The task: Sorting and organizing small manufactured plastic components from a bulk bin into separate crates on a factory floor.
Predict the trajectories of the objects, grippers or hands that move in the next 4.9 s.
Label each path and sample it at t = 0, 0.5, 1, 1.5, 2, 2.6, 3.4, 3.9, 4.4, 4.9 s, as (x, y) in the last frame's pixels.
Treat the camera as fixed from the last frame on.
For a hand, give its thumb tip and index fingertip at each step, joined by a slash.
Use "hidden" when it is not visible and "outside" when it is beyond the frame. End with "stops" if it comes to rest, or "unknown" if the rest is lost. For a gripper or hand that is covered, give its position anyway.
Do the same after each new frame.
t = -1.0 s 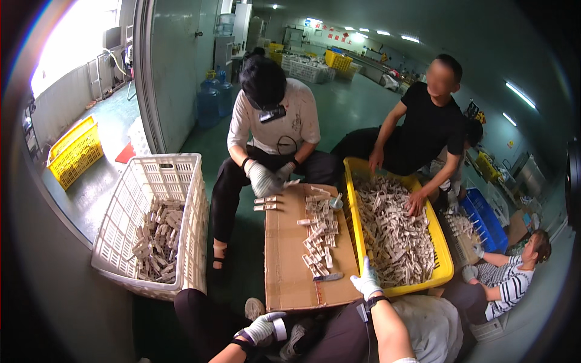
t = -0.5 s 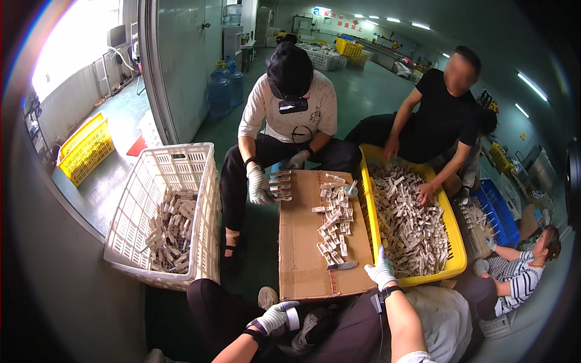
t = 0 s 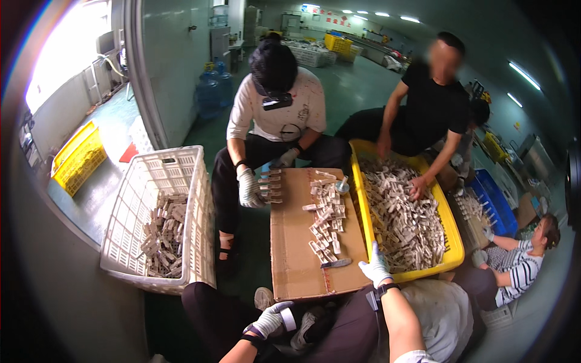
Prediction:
left hand: (289, 318)/(295, 305) (280, 311)/(290, 309) (276, 315)/(288, 309) (275, 309)/(281, 306) (283, 313)/(286, 306) (284, 315)/(290, 307) (285, 316)/(290, 307) (284, 314)/(289, 306) (284, 315)/(290, 307) (279, 309)/(283, 305)
right hand: (363, 266)/(378, 243) (362, 264)/(375, 243) (360, 266)/(373, 245) (361, 260)/(373, 247) (362, 263)/(377, 247) (362, 266)/(379, 247) (363, 267)/(379, 247) (363, 267)/(377, 245) (362, 268)/(377, 247) (408, 293)/(401, 292)

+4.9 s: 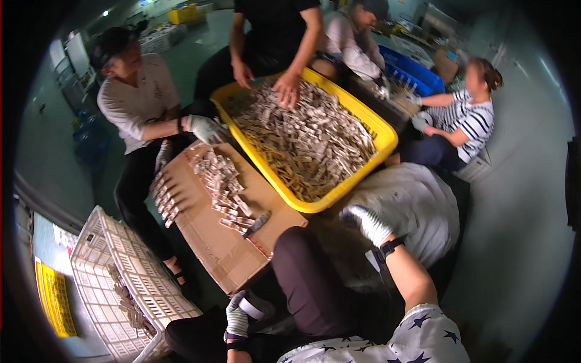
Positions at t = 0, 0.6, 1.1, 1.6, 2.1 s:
white tape roll: (255, 307) (251, 310) (244, 316) (241, 320) (238, 323)
left hand: (245, 300)/(246, 294) (239, 301)/(246, 297) (234, 305)/(242, 300) (231, 311)/(237, 307) (236, 316)/(234, 309)
right hand: (353, 209)/(345, 212) (331, 274)/(334, 265) (333, 268)/(331, 264) (311, 261)/(315, 255) (300, 271)/(299, 269)

